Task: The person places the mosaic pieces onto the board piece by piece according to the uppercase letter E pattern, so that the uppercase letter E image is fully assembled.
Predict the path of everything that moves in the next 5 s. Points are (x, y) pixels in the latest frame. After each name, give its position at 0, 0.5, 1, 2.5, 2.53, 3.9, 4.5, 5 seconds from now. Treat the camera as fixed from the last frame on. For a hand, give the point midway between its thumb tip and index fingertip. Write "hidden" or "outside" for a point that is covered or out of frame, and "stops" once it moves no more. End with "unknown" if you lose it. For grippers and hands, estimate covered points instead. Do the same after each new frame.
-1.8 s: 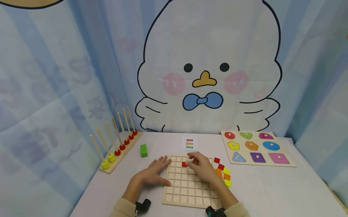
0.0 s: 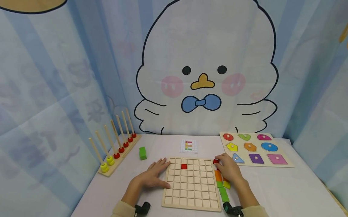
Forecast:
red square tile: (216, 162) (216, 161) (217, 160) (195, 161) (195, 162) (190, 167) stops
right hand: (215, 161) (215, 161) (215, 160) (196, 160) (195, 160) (194, 161) (204, 156) (212, 158)

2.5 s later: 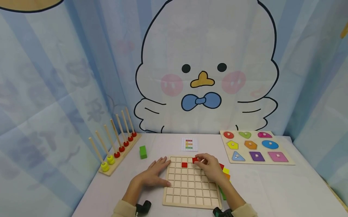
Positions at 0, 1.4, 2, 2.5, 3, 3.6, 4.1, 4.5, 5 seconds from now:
red square tile: (222, 166) (222, 166) hidden hidden hidden (220, 166) (221, 165) (218, 160) (213, 154)
right hand: (196, 159) (194, 159) (205, 155) (213, 157) (217, 163) (219, 165) (219, 165) (217, 156) (213, 151)

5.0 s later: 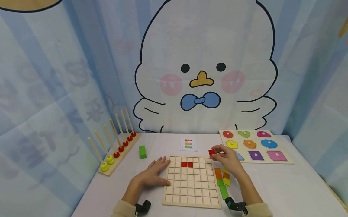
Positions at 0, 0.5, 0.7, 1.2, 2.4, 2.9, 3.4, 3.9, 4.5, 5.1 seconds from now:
red square tile: (212, 153) (203, 156) (200, 159) (197, 164) stops
yellow square tile: (226, 171) (226, 171) (226, 171) (226, 171) (226, 171) (226, 171) (225, 170) (225, 169) (225, 169) (216, 153)
right hand: (212, 150) (204, 155) (201, 158) (198, 163) (212, 158) (219, 162) (223, 167) (224, 168) (223, 168) (216, 152)

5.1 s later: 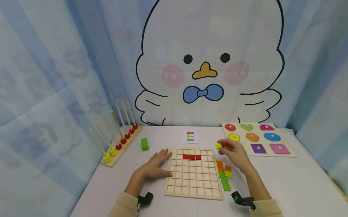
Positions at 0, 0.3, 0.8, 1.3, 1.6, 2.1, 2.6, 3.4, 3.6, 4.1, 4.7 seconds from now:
yellow square tile: (219, 146) (206, 147) (194, 151) (186, 160) stops
right hand: (218, 145) (206, 145) (195, 150) (188, 159) (188, 160) (187, 160) (187, 161) (199, 151) (205, 150) (218, 152) (218, 160)

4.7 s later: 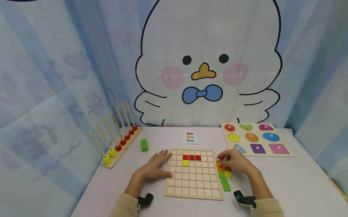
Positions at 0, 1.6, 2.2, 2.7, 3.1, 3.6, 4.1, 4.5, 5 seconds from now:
orange square tile: (219, 163) (218, 157) (204, 154) (194, 158) (188, 164) (185, 168) stops
right hand: (218, 160) (217, 156) (205, 154) (195, 157) (189, 162) (186, 167) (186, 167) (193, 159) (205, 154)

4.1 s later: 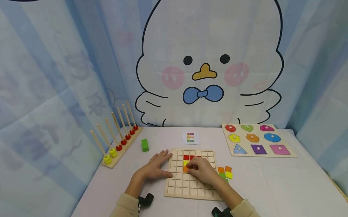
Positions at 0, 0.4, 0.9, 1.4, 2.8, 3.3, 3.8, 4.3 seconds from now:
orange square tile: (228, 169) (228, 169) (228, 169) (228, 169) (228, 168) (228, 168) (228, 167) (222, 156)
right hand: (187, 168) (193, 160) (206, 155) (216, 157) (226, 168) (225, 167) (225, 166) (220, 154)

